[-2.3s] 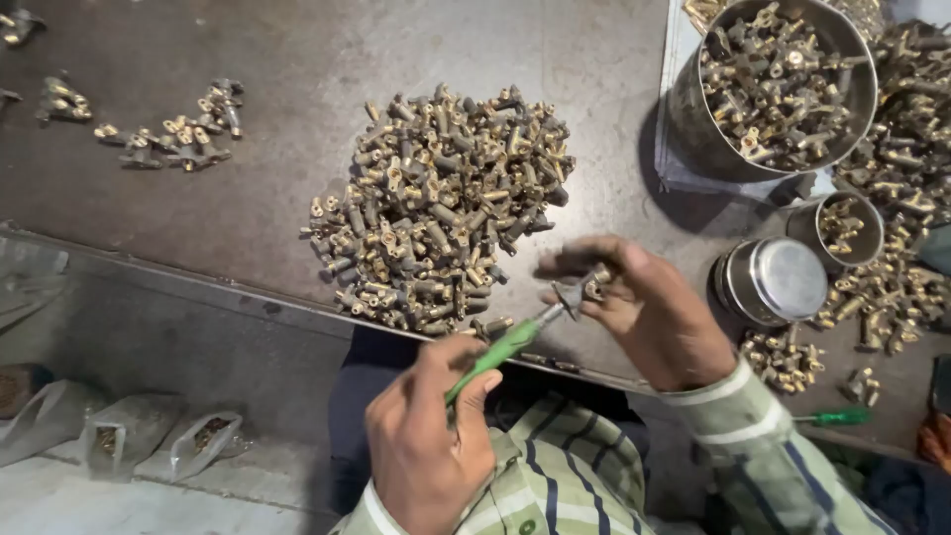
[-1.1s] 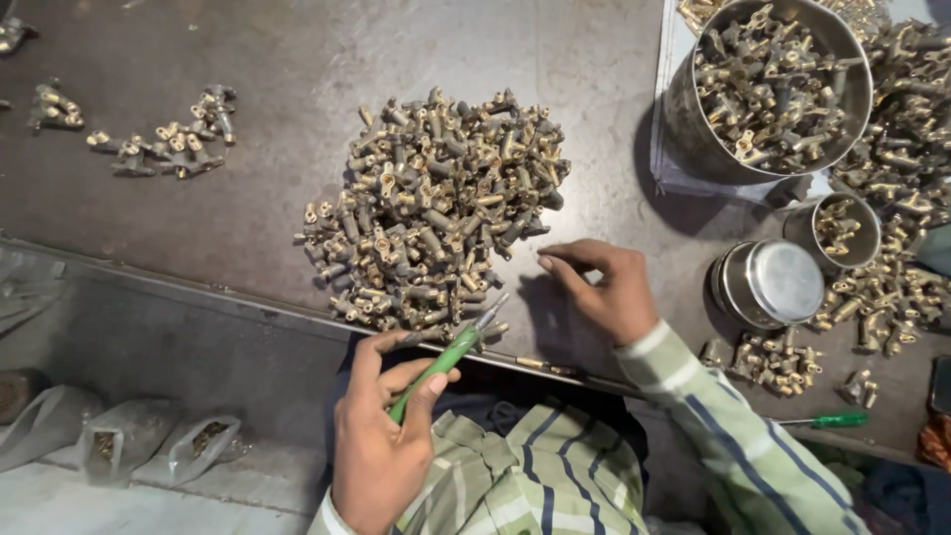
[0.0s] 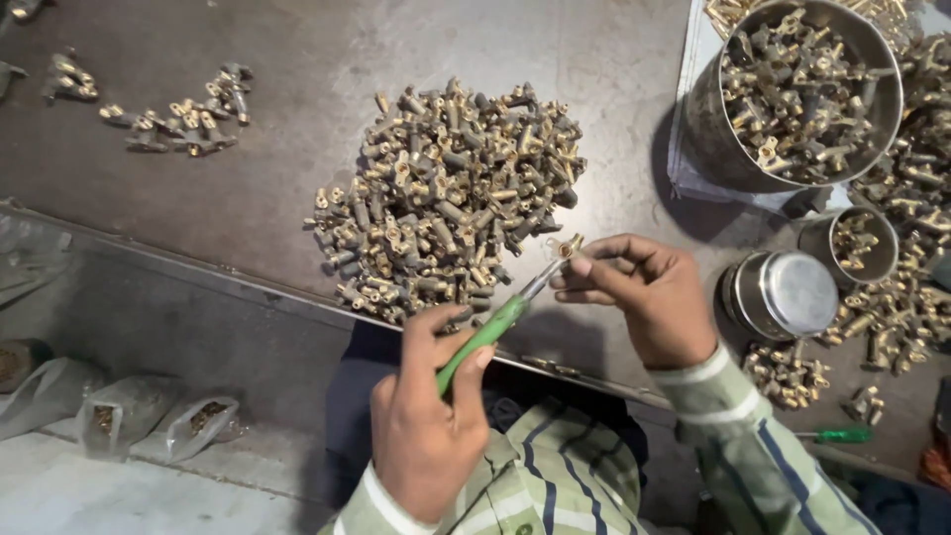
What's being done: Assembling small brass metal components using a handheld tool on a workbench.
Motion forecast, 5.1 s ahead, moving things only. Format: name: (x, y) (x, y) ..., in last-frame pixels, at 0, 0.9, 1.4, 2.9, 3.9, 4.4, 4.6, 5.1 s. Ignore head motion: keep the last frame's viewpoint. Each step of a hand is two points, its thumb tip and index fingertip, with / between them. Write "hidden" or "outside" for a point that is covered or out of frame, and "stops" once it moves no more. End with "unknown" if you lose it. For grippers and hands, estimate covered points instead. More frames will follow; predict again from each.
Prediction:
green-handled tool: (493, 328) (462, 375) (447, 382) (654, 440) (523, 318) (539, 341) (534, 340) (507, 358)
flanged brass valve body: (566, 250) (522, 314) (497, 328) (643, 384) (591, 306) (628, 282) (601, 294) (606, 305)
small brass pin: hidden hidden hidden (568, 322) (589, 236) (612, 294) hidden hidden
left hand: (478, 351)/(455, 309) (453, 393)/(428, 338) (429, 410)/(417, 385) (475, 375)/(552, 295) (500, 362)/(467, 306) (487, 391)/(515, 351) (487, 388)/(513, 345) (466, 373)/(461, 333)
right hand: (586, 267)/(579, 257) (528, 346)/(530, 326) (514, 328)/(506, 305) (611, 378)/(581, 335) (569, 299)/(551, 278) (666, 262)/(632, 258) (630, 274)/(603, 260) (622, 313)/(601, 276)

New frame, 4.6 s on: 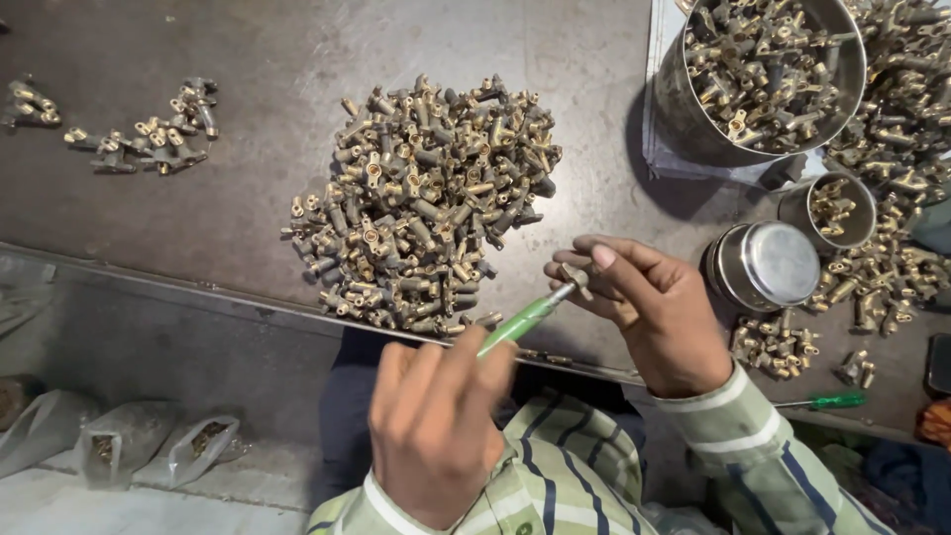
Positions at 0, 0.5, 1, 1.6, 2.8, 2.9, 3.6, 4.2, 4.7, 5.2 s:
green-handled tool: (514, 327) (493, 348) (530, 353) (518, 352) (529, 365) (510, 359) (495, 346) (556, 316) (450, 339) (466, 332)
flanged brass valve body: (582, 276) (587, 287) (595, 280) (597, 277) (610, 292) (600, 287) (565, 303) (623, 261) (561, 168) hidden
left hand: (471, 379)/(492, 333) (454, 366)/(446, 327) (496, 376)/(498, 350) (500, 368)/(491, 325) (502, 372)/(497, 327) (495, 371)/(481, 319) (475, 352)/(465, 305) (552, 345)/(534, 283) (437, 369)/(411, 318) (456, 359)/(432, 311)
right hand: (610, 255)/(582, 243) (603, 293)/(580, 258) (619, 271)/(603, 254) (632, 255)/(611, 247) (634, 292)/(621, 263) (623, 291)/(609, 260) (662, 248)/(620, 250) (641, 256)/(627, 245) (564, 169)/(565, 155) (551, 180)/(554, 149)

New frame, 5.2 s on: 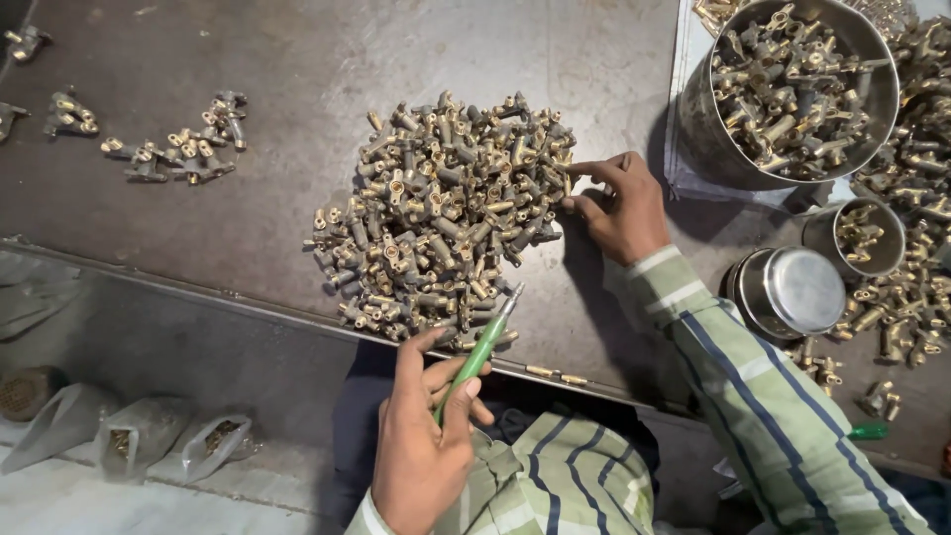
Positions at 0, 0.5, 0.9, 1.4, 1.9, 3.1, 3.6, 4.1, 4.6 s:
green-handled tool: (480, 352) (497, 352) (491, 376) (471, 366) (433, 373) (457, 382) (478, 386) (469, 392) (489, 383)
flanged brass valve body: hidden hidden hidden hidden (495, 246) (560, 307) (574, 302) (566, 305) (542, 331)
small brass pin: (568, 184) (581, 282) (551, 332) (522, 298) (477, 303) (515, 319) (539, 330) (520, 343) hidden
left hand: (469, 379)/(446, 329) (482, 371)/(457, 325) (466, 388)/(453, 339) (451, 400)/(434, 353) (415, 401)/(396, 364) (442, 404)/(422, 359) (467, 406)/(456, 360) (455, 418)/(444, 367) (466, 408)/(454, 359)
right hand: (568, 198)/(573, 168) (598, 288)/(586, 266) (576, 328)/(561, 314) (550, 293)/(536, 263) (504, 268)/(497, 249) (576, 307)/(560, 295) (589, 301)/(573, 288) (584, 318)/(568, 295) (549, 348)/(531, 326)

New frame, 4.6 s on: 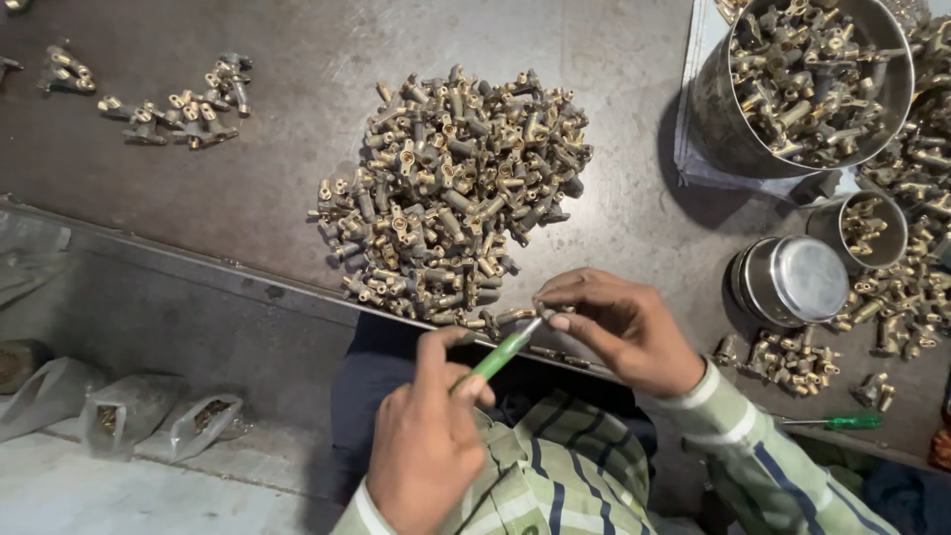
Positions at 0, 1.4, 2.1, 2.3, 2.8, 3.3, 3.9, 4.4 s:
green-handled tool: (496, 358) (621, 376) (673, 425) (666, 426) (653, 413) (652, 405) (506, 317) (527, 339)
flanged brass valve body: (550, 309) (616, 319) (624, 376) (618, 376) (614, 368) (605, 359) (580, 301) (627, 284)
small brass pin: hidden (634, 258) (581, 307) (576, 312) (568, 304) (573, 295) (577, 239) hidden
left hand: (473, 383)/(462, 334) (544, 372)/(518, 293) (472, 374)/(549, 284) (486, 367)/(561, 279) (476, 357)/(560, 282) (516, 371)/(550, 282) (473, 350)/(459, 311) (484, 349)/(476, 314)
right hand: (557, 326)/(538, 304) (628, 335)/(605, 323) (625, 354)/(590, 321) (616, 356)/(585, 323) (604, 355)/(575, 317) (617, 339)/(581, 313) (595, 278)/(568, 256) (645, 284)/(615, 245)

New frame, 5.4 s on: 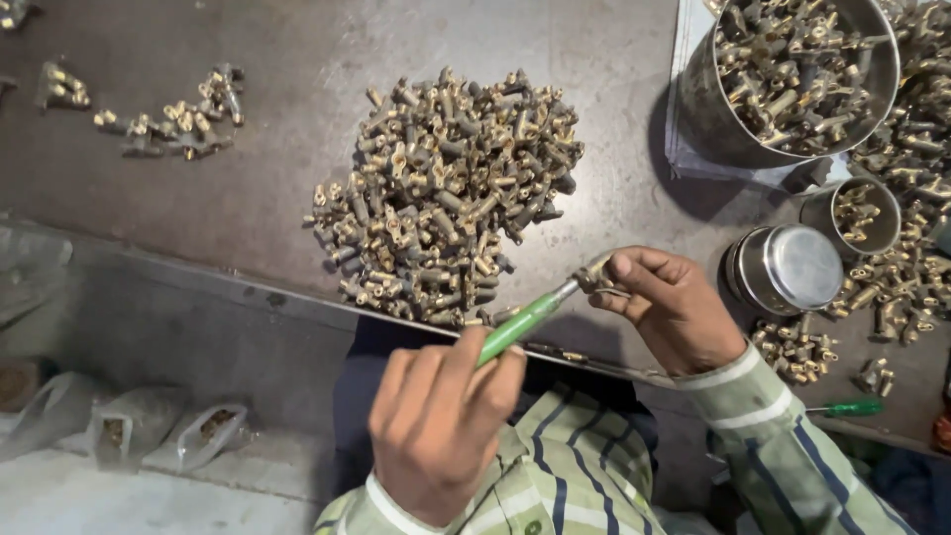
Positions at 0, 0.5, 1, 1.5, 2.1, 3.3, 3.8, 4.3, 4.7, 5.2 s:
green-handled tool: (519, 325) (522, 347) (513, 356) (524, 345) (504, 361) (476, 345) (462, 347) (483, 340) (500, 337) (416, 396)
flanged brass valve body: (596, 275) (599, 282) (602, 269) (605, 285) (616, 283) hidden hidden hidden hidden hidden
flanged brass valve body: hidden hidden hidden hidden hidden hidden (567, 221) (555, 274) (549, 279) (463, 336)
left hand: (476, 377)/(503, 338) (510, 367)/(493, 327) (502, 371)/(489, 334) (507, 367)/(489, 330) (497, 369)/(473, 328) (469, 355)/(440, 312) (453, 364)/(421, 327) (474, 359)/(452, 318) (477, 367)/(464, 317) (406, 412)/(382, 378)
right hand: (622, 266)/(603, 269) (627, 277)/(607, 265) (643, 257)/(619, 253) (641, 269)/(606, 262) (657, 269)/(638, 246) (925, 51)/(904, 48) (567, 223)/(566, 207) (576, 292)/(569, 284) (561, 310)/(562, 292) (532, 307)/(520, 285)

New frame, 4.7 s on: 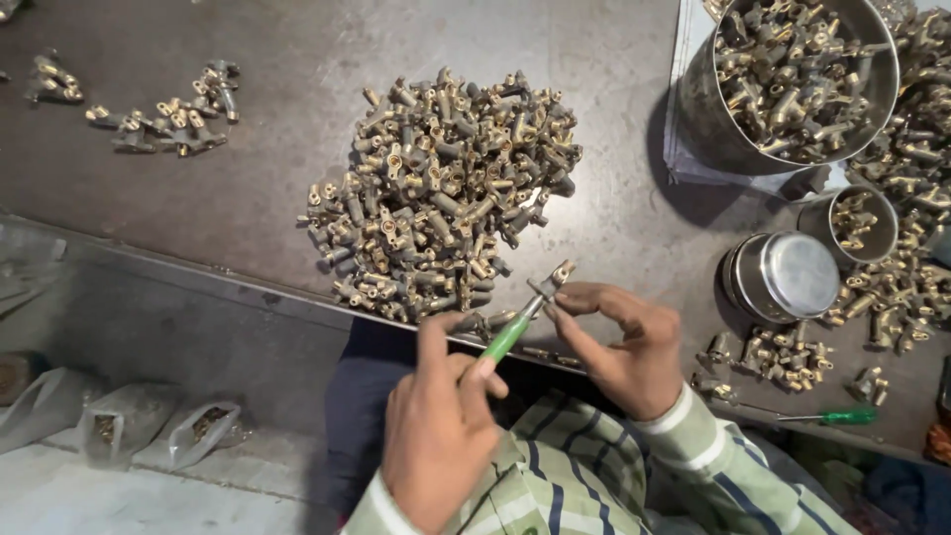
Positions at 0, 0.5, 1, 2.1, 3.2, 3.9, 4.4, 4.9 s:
green-handled tool: (501, 342) (414, 399) (539, 359) (518, 357) (535, 384) (523, 378) (532, 350) (505, 365)
flanged brass valve body: (551, 284) (463, 339) (601, 295) (621, 286) (594, 340) (585, 340) (592, 327) (597, 290)
small brass pin: hidden hidden hidden (557, 291) (571, 260) (552, 263) (576, 268) (575, 305)
left hand: (476, 371)/(464, 321) (404, 414)/(380, 380) (519, 378)/(494, 323) (495, 369)/(482, 324) (517, 353)/(541, 318) (502, 355)/(520, 321) (516, 369)/(499, 319) (490, 389)/(469, 321)
right hand: (562, 315)/(564, 297) (533, 311)/(521, 289) (596, 299)/(577, 260) (641, 255)/(612, 240) (552, 336)/(553, 323) (546, 333)/(535, 318) (557, 332)/(557, 312) (627, 267)/(595, 256)

